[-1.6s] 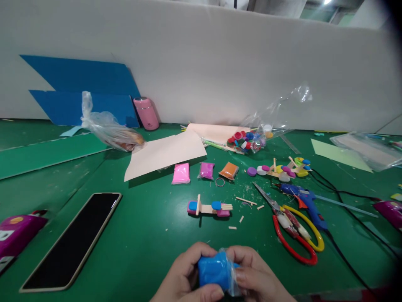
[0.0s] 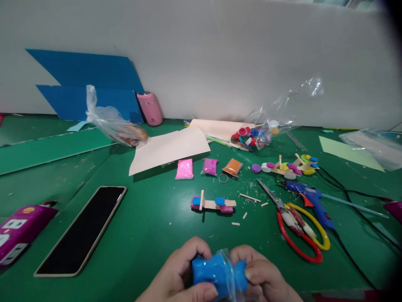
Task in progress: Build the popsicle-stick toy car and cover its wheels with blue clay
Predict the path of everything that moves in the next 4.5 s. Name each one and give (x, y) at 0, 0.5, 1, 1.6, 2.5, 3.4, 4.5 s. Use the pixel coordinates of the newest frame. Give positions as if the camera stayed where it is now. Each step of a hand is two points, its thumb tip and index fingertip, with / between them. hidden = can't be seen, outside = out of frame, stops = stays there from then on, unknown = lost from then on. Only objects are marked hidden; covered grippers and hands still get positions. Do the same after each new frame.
clear bag of blue clay: (215, 273) (193, 246) (205, 252) (202, 246) (203, 249) (159, 201) (149, 201)
small lump of blue clay: (241, 275) (256, 232) (233, 229) (250, 219) (235, 232) (247, 221) (216, 247)
right hand: (247, 275)/(234, 267) (266, 232)/(255, 233) (224, 250)/(225, 226) (239, 238)/(244, 219) (224, 245)/(228, 226) (251, 227)/(243, 217) (251, 225)/(243, 212)

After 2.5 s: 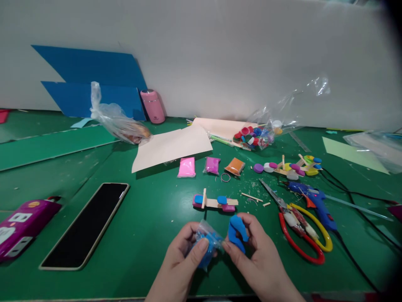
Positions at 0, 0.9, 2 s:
clear bag of blue clay: (206, 246) (161, 198) (152, 197)
small lump of blue clay: (237, 231) (249, 220) (218, 245)
left hand: (209, 238)/(211, 237) (162, 189)/(161, 192) (221, 229)/(223, 224)
right hand: (226, 243)/(231, 224) (253, 226)/(245, 216) (254, 224)/(246, 211)

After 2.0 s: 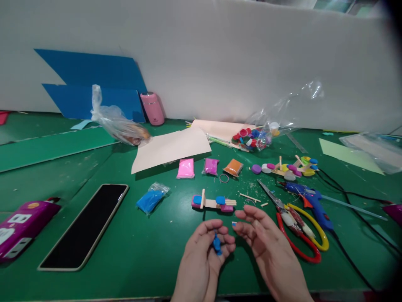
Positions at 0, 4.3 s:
left hand: (219, 228)/(221, 224) (239, 220)/(252, 213)
right hand: (251, 224)/(244, 211) (224, 234)/(230, 199)

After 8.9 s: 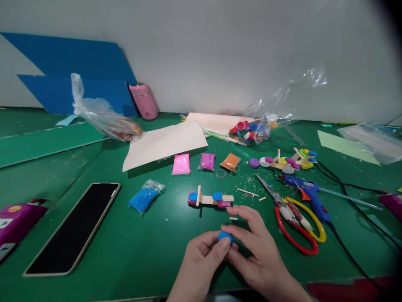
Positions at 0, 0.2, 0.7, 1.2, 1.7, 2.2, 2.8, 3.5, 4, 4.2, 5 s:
small lump of blue clay: (225, 238) (226, 239) (176, 215) (174, 199) (154, 213) (199, 237) (224, 240) (222, 239) (221, 248) (220, 243) (225, 249)
left hand: (231, 239)/(237, 241) (233, 240)/(237, 247) (178, 212)/(181, 206) (178, 196)/(181, 193) (157, 211)/(162, 210) (203, 237)/(208, 238) (229, 238)/(232, 248) (229, 238)/(231, 240) (227, 245)/(228, 251) (227, 242)/(231, 248) (227, 241)/(231, 254)
right hand: (230, 245)/(222, 230) (229, 247)/(221, 229) (241, 216)/(241, 191) (234, 225)/(233, 197) (211, 265)/(201, 242) (250, 236)/(247, 212) (225, 247)/(215, 231) (221, 247)/(213, 229) (221, 264)/(211, 237) (218, 262)/(213, 236) (218, 265)/(210, 244)

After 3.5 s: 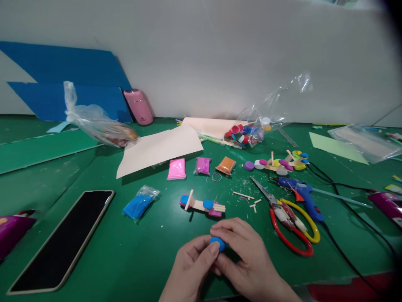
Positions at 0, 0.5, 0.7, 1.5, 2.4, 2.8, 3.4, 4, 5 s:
small lump of blue clay: (217, 244) (215, 254) (215, 249) (220, 254) (217, 246) (216, 247) (220, 250) (219, 249) (219, 242)
left hand: (224, 244)/(226, 245) (222, 250)/(223, 257) (221, 247)/(225, 254) (221, 246)/(226, 260) (225, 248)/(227, 261) (227, 246)/(228, 257) (227, 246)/(228, 260) (228, 248)/(230, 260) (219, 239)/(224, 254)
right hand: (216, 253)/(208, 235) (216, 271)/(206, 243) (213, 268)/(208, 242) (214, 272)/(205, 250) (216, 256)/(204, 242) (216, 259)/(206, 247) (215, 264)/(205, 248) (216, 260)/(207, 246) (216, 257)/(210, 232)

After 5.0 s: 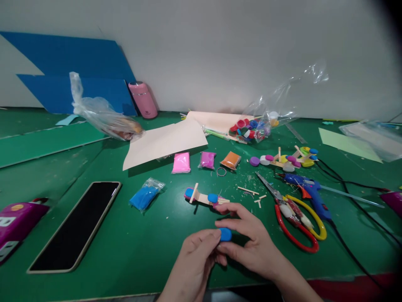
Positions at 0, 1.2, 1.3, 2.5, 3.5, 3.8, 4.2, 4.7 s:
small lump of blue clay: (224, 234) (226, 242) (225, 240) (230, 248) (228, 240) (228, 233) (224, 233) (221, 235)
left hand: (224, 232)/(228, 246) (225, 234)/(234, 243) (224, 231)/(234, 241) (235, 247)/(239, 260) (231, 236)/(232, 251) (219, 223)/(227, 234) (223, 222)/(231, 227) (234, 237)/(236, 236)
right hand: (220, 248)/(214, 224) (224, 257)/(216, 236) (226, 252)/(217, 232) (227, 256)/(219, 243) (225, 251)/(219, 228) (229, 243)/(225, 225) (227, 240)/(220, 223) (226, 241)/(216, 226)

